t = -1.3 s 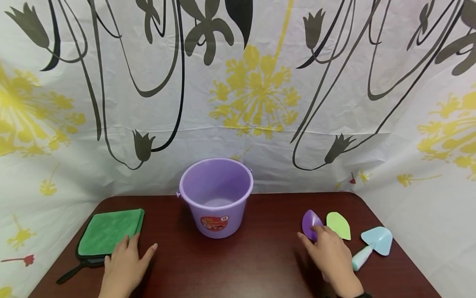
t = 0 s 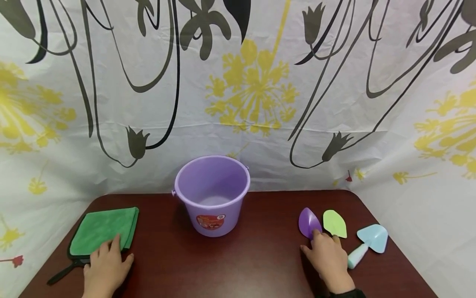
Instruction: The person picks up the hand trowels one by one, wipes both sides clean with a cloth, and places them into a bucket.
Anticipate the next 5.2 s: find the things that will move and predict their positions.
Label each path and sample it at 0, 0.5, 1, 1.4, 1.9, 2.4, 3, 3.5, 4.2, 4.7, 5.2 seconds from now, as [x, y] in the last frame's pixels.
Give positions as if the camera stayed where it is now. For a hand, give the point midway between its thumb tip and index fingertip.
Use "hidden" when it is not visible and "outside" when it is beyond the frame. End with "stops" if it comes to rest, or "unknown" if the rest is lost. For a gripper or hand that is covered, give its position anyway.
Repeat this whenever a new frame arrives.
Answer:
green cloth with black trim: [103, 233] [108, 234] [116, 233] [119, 233] [115, 232] [115, 230] [125, 230] [123, 226] [125, 220] [125, 215] [133, 212]
purple trowel with pink handle: [313, 236] [313, 238] [312, 241] [311, 241] [311, 241] [309, 242] [303, 242] [301, 240] [300, 239] [298, 240] [295, 241]
left hand: [126, 248] [121, 250] [119, 252] [122, 249] [117, 248] [109, 244] [113, 246] [108, 239] [107, 234] [107, 232] [112, 225]
right hand: [311, 247] [317, 247] [314, 250] [313, 249] [314, 250] [312, 250] [306, 249] [305, 247] [304, 246] [303, 247] [301, 249]

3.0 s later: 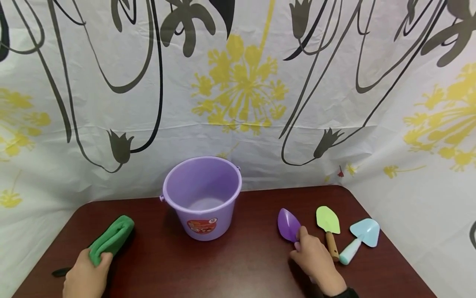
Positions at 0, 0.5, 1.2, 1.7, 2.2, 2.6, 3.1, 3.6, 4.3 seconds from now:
green cloth with black trim: [111, 240] [108, 236] [109, 230] [109, 225] [116, 222] [134, 221] [157, 227] [202, 238] [236, 241]
purple trowel with pink handle: [297, 243] [295, 241] [293, 240] [291, 241] [288, 243] [282, 246] [269, 254] [260, 263] [256, 265]
left hand: [98, 258] [92, 251] [90, 246] [89, 244] [94, 237] [111, 238] [140, 243] [186, 253] [227, 260]
right hand: [300, 249] [299, 247] [298, 247] [297, 247] [295, 250] [290, 255] [278, 264] [267, 273] [261, 270]

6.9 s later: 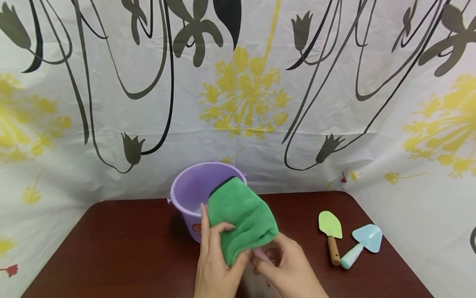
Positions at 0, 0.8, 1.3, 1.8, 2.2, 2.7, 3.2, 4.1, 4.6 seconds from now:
green cloth with black trim: [240, 219] [221, 214] [220, 214] [217, 212] [215, 208] [226, 213] [232, 223] [232, 224] [230, 228]
purple trowel with pink handle: [254, 250] [240, 238] [241, 239] [239, 238] [246, 233] [261, 235] [276, 237] [276, 237] [267, 236]
left hand: [242, 238] [222, 230] [221, 231] [219, 231] [214, 230] [225, 236] [245, 243] [240, 249] [239, 252]
right hand: [252, 250] [248, 254] [244, 254] [246, 252] [257, 244] [269, 241] [275, 238] [279, 241] [279, 236]

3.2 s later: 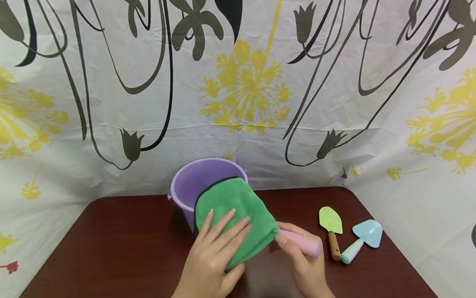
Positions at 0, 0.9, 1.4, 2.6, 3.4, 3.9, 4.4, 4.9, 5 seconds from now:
green cloth with black trim: [234, 220] [233, 222] [232, 225] [231, 225] [239, 242] [239, 242] [235, 238] [223, 228] [223, 231]
purple trowel with pink handle: [278, 234] [277, 234] [268, 233] [278, 231] [280, 238] [280, 239] [274, 236] [280, 236] [282, 237]
left hand: [246, 241] [242, 246] [240, 249] [246, 242] [268, 268] [270, 265] [261, 259] [241, 240] [238, 239]
right hand: [277, 235] [281, 238] [281, 234] [296, 232] [285, 237] [284, 238] [288, 233] [304, 230] [306, 230]

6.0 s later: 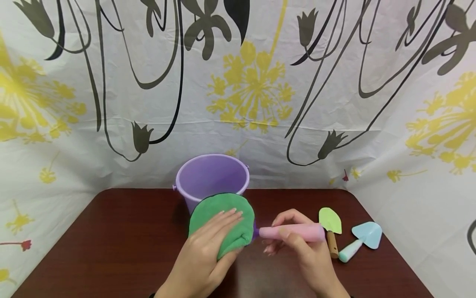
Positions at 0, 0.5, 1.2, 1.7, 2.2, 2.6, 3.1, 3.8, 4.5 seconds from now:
green cloth with black trim: [222, 224] [227, 227] [227, 222] [222, 218] [212, 218] [210, 220] [209, 220] [223, 222] [214, 213]
purple trowel with pink handle: [259, 233] [262, 236] [260, 233] [262, 227] [272, 224] [267, 225] [255, 228] [258, 234] [254, 227]
left hand: [243, 232] [252, 240] [247, 232] [242, 227] [230, 216] [227, 214] [227, 214] [246, 233] [233, 220]
right hand: [275, 232] [266, 241] [270, 233] [281, 229] [293, 228] [285, 230] [271, 234] [265, 237] [270, 235]

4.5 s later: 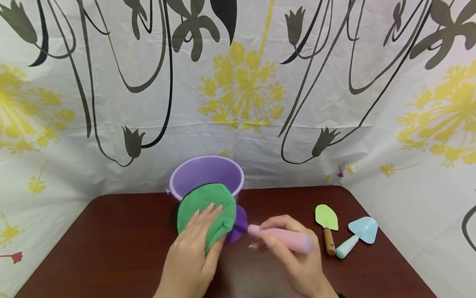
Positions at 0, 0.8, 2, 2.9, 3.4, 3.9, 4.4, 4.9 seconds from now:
green cloth with black trim: [207, 216] [193, 234] [222, 243] [219, 238] [207, 232] [204, 231] [213, 238] [224, 246]
purple trowel with pink handle: [248, 228] [254, 227] [241, 230] [240, 228] [252, 224] [264, 222] [248, 237] [240, 237]
left hand: [226, 221] [194, 215] [195, 211] [193, 207] [181, 208] [183, 210] unknown
right hand: [264, 235] [273, 234] [261, 232] [259, 231] [272, 225] [284, 223] [270, 237] [258, 238]

